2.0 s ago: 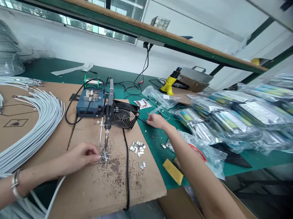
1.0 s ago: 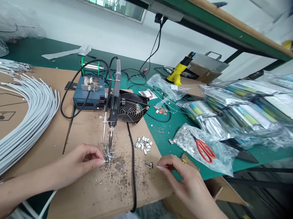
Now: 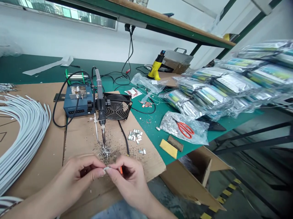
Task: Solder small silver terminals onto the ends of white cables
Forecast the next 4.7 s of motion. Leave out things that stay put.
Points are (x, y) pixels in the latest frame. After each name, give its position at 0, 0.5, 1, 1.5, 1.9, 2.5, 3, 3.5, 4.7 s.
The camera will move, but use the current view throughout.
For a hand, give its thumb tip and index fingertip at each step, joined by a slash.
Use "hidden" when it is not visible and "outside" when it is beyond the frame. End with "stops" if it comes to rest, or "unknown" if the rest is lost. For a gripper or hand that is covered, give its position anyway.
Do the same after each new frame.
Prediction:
white cable: (105, 170) (100, 167) (103, 167) (103, 167) (68, 200) (59, 187) (67, 184) stops
silver terminal with orange insert: (120, 170) (146, 164) (142, 161) (137, 159) (134, 158) (109, 150) (109, 146) stops
left hand: (106, 168)/(106, 178) (107, 162)/(100, 174) (107, 166)/(97, 175) (100, 168)/(100, 171) (101, 159)/(99, 167) (103, 149)/(100, 154) (106, 149)/(101, 157) (105, 149)/(103, 158) (105, 147)/(104, 156)
right hand: (107, 168)/(111, 177) (131, 160)/(132, 163) (138, 160)/(131, 159) (139, 155)/(136, 158) (127, 158)/(130, 161) (105, 154)/(110, 151) (106, 145)/(108, 146) (105, 146)/(108, 146) (107, 144)/(110, 145)

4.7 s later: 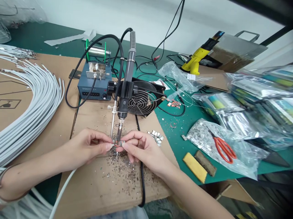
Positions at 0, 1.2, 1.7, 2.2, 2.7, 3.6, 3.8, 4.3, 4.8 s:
right hand: (120, 144)/(122, 144) (119, 145)/(119, 144) (117, 147)/(118, 145) (118, 147)/(118, 145) (116, 148)/(118, 145) (117, 149)/(120, 148) (119, 150)/(120, 148) (119, 147)/(119, 147) (116, 152)/(118, 148)

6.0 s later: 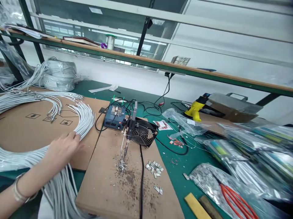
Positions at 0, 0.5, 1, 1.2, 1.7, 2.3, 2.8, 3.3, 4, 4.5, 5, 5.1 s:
white cable: hidden (74, 125) (134, 211) outside outside outside outside outside outside outside outside outside
left hand: (82, 143)/(80, 149) (78, 128)/(76, 132) (143, 207)/outside (128, 206)/outside (129, 208)/(116, 218) (126, 209)/outside (124, 202)/(112, 218) (122, 202)/outside (121, 203)/outside (130, 208)/outside (127, 214)/outside (126, 212)/outside

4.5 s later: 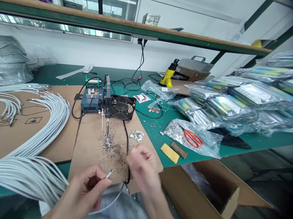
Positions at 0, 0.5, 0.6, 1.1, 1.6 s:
left hand: (114, 175)/(101, 190) (113, 181)/(100, 194) (112, 179)/(101, 192) (114, 178)/(106, 191) (111, 178)/(105, 190)
right hand: (131, 151)/(134, 164) (102, 177)/(108, 181) (106, 173)/(110, 183) (110, 176)/(110, 186) (121, 161)/(120, 171)

